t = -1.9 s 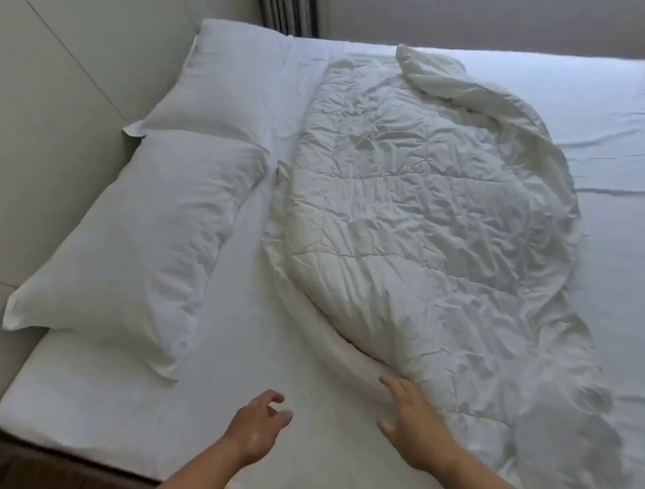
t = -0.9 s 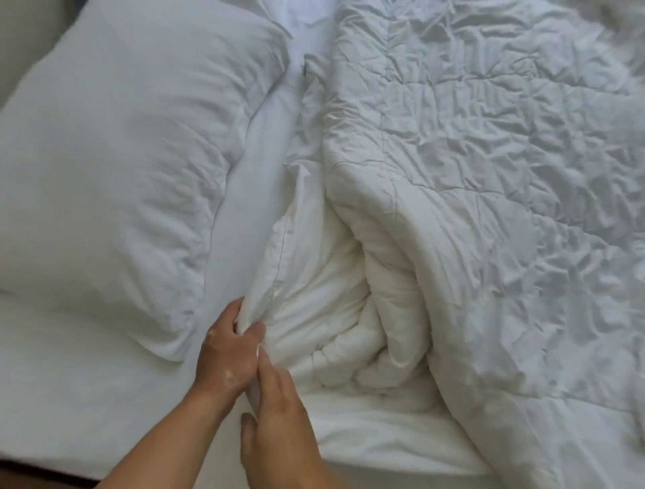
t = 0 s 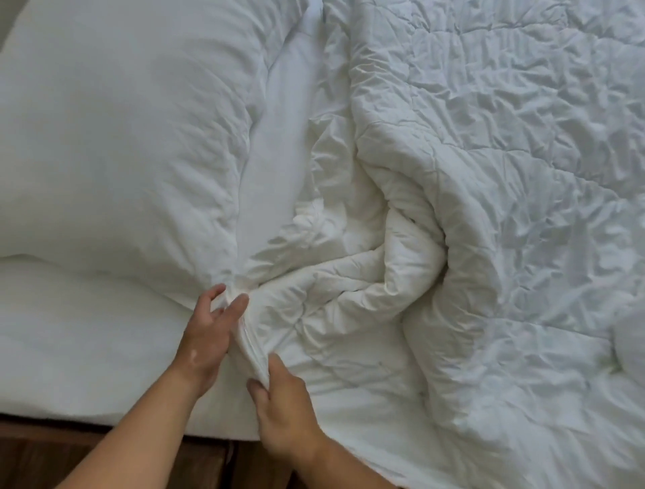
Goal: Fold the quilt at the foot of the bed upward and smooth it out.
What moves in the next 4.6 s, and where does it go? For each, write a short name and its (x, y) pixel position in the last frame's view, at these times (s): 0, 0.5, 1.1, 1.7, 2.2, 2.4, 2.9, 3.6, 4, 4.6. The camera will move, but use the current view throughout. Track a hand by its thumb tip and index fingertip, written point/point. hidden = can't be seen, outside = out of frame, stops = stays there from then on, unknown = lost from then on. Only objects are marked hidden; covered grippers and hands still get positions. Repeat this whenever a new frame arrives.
white quilt: (484, 202) (472, 154) (492, 148) (500, 165) (471, 178) (470, 181) (470, 202) (505, 217) (505, 217) (501, 195)
left hand: (250, 298)/(238, 289) (291, 307)/(284, 296) (338, 220)/(305, 218) (359, 274)/(361, 282) (290, 268)/(265, 263) (283, 284)/(275, 284) (238, 327)/(239, 328) (234, 419)/(193, 392) outside/(440, 462) outside/(599, 435)
right hand: (248, 381)/(256, 375) (296, 234)/(335, 207) (328, 240)/(347, 260) (333, 239)/(353, 199) (321, 422)/(339, 407) (302, 352)/(315, 302) (281, 349)/(263, 325) outside/(293, 466) outside outside

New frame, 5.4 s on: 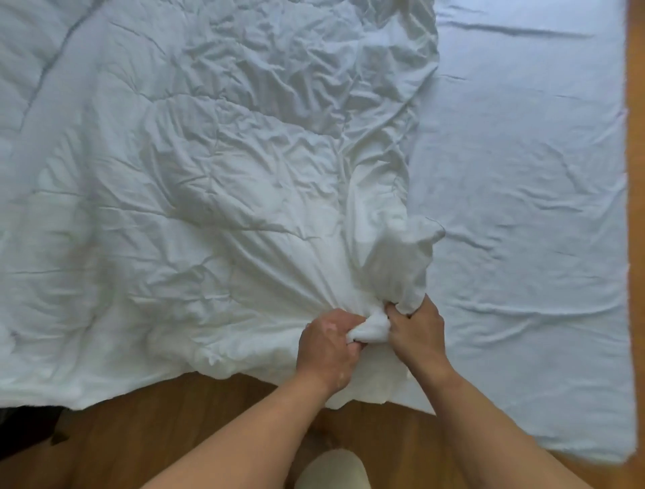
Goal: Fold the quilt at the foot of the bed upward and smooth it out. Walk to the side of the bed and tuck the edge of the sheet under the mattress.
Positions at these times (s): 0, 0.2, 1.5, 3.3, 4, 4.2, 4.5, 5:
white quilt: (247, 161) (258, 161) (435, 225) (532, 238) (532, 243) (552, 229) (372, 180) (372, 180)
left hand: (366, 332)/(370, 325) (419, 339)/(417, 325) (619, 386)/(571, 375) unknown
right hand: (391, 303)/(394, 301) (448, 305)/(447, 300) outside unknown

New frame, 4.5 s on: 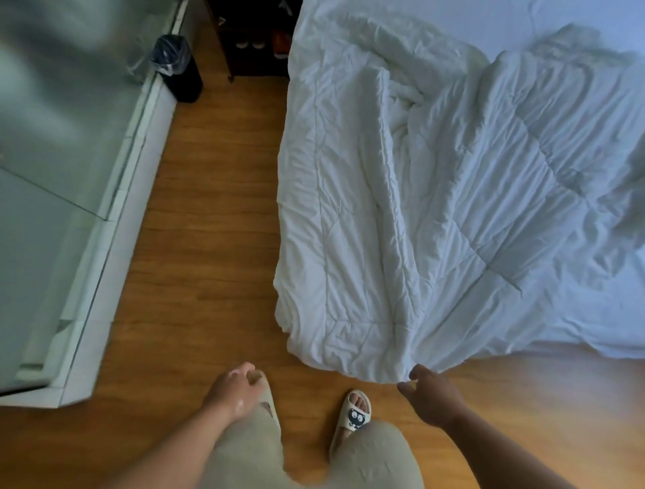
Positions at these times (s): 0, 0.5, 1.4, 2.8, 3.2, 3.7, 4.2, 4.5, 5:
white quilt: (443, 197) (443, 197) (443, 197) (443, 197) (443, 197) outside (412, 4) (413, 0) (397, 16)
left hand: (263, 374)/(255, 366) (126, 318)/(128, 328) (143, 74)/(142, 86) outside (388, 2)/(389, 7) outside outside outside outside
right hand: (399, 383)/(411, 378) (310, 304)/(325, 315) (266, 89)/(271, 102) outside (413, 26)/(436, 21) outside outside outside (339, 3)/(357, 18)

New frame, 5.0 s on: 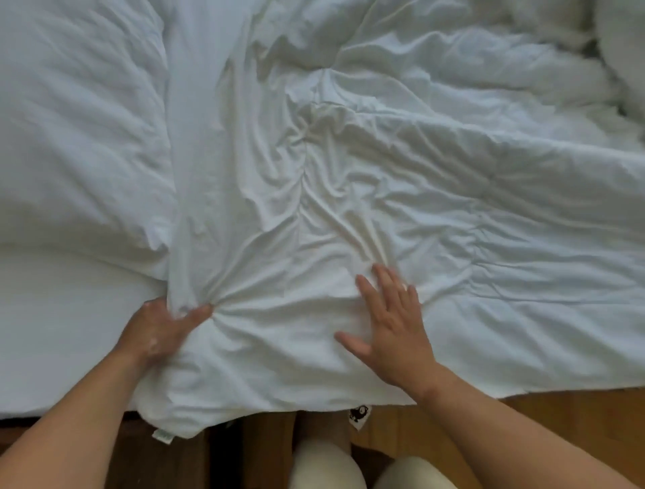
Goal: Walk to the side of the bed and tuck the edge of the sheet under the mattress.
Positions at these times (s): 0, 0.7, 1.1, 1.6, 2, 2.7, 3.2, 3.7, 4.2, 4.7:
white quilt: (433, 181) (456, 194) (541, 154) outside stops
left hand: (218, 310)/(198, 307) (230, 374)/(198, 353) (240, 450)/(203, 404) outside outside outside outside outside outside outside
right hand: (339, 335)/(360, 279) (418, 401)/(403, 384) outside outside outside outside outside outside outside outside

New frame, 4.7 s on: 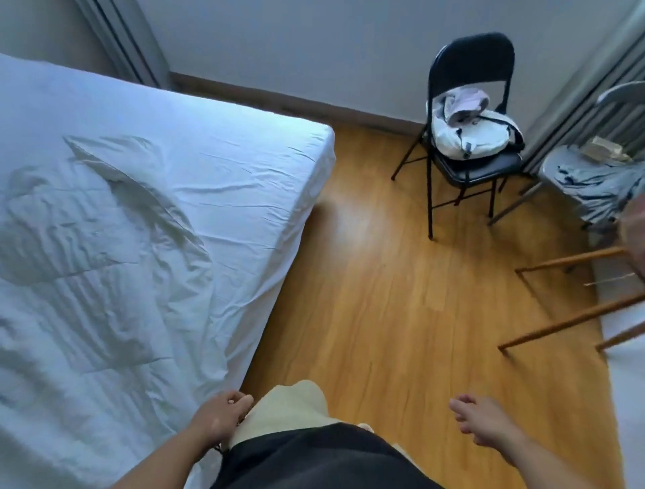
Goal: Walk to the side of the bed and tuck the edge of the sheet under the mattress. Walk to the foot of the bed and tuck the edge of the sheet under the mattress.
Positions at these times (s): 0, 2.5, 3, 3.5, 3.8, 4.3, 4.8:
left hand: (250, 399)/(249, 415) (267, 37)/(271, 40) (181, 26)/(185, 31) (148, 30)/(152, 32) (132, 43)/(142, 50) (99, 63)/(103, 65) (62, 134)/(48, 143)
right hand: (450, 409)/(456, 418) (304, 16)/(310, 23) outside outside (82, 10)/(85, 13) (34, 40)/(35, 42) (37, 137)/(18, 147)

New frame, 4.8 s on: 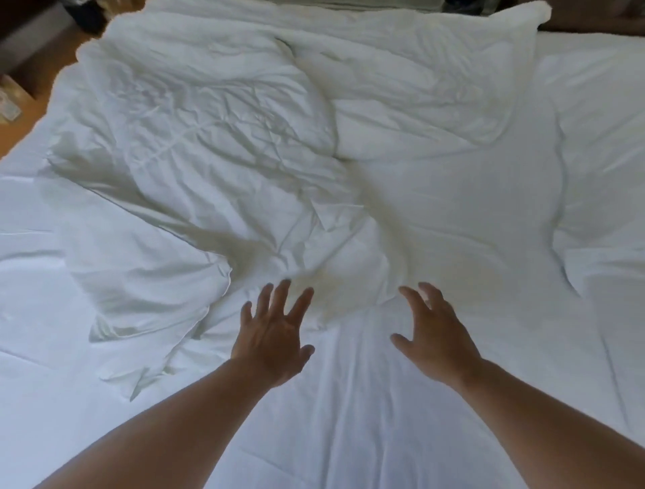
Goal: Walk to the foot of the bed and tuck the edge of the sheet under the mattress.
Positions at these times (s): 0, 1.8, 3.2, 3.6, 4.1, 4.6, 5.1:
white quilt: (252, 151) (221, 193) (178, 171) (166, 181) (150, 203) (192, 244) (222, 226)
left hand: (316, 342)/(308, 281) (292, 458)/(267, 378) (26, 268)/(34, 250) (30, 305)/(36, 287) outside/(27, 416) outside/(225, 456) (187, 444)/(194, 450)
right hand: (392, 334)/(404, 285) outside outside (104, 284)/(131, 286) (67, 462)/(111, 442) outside/(217, 482) outside

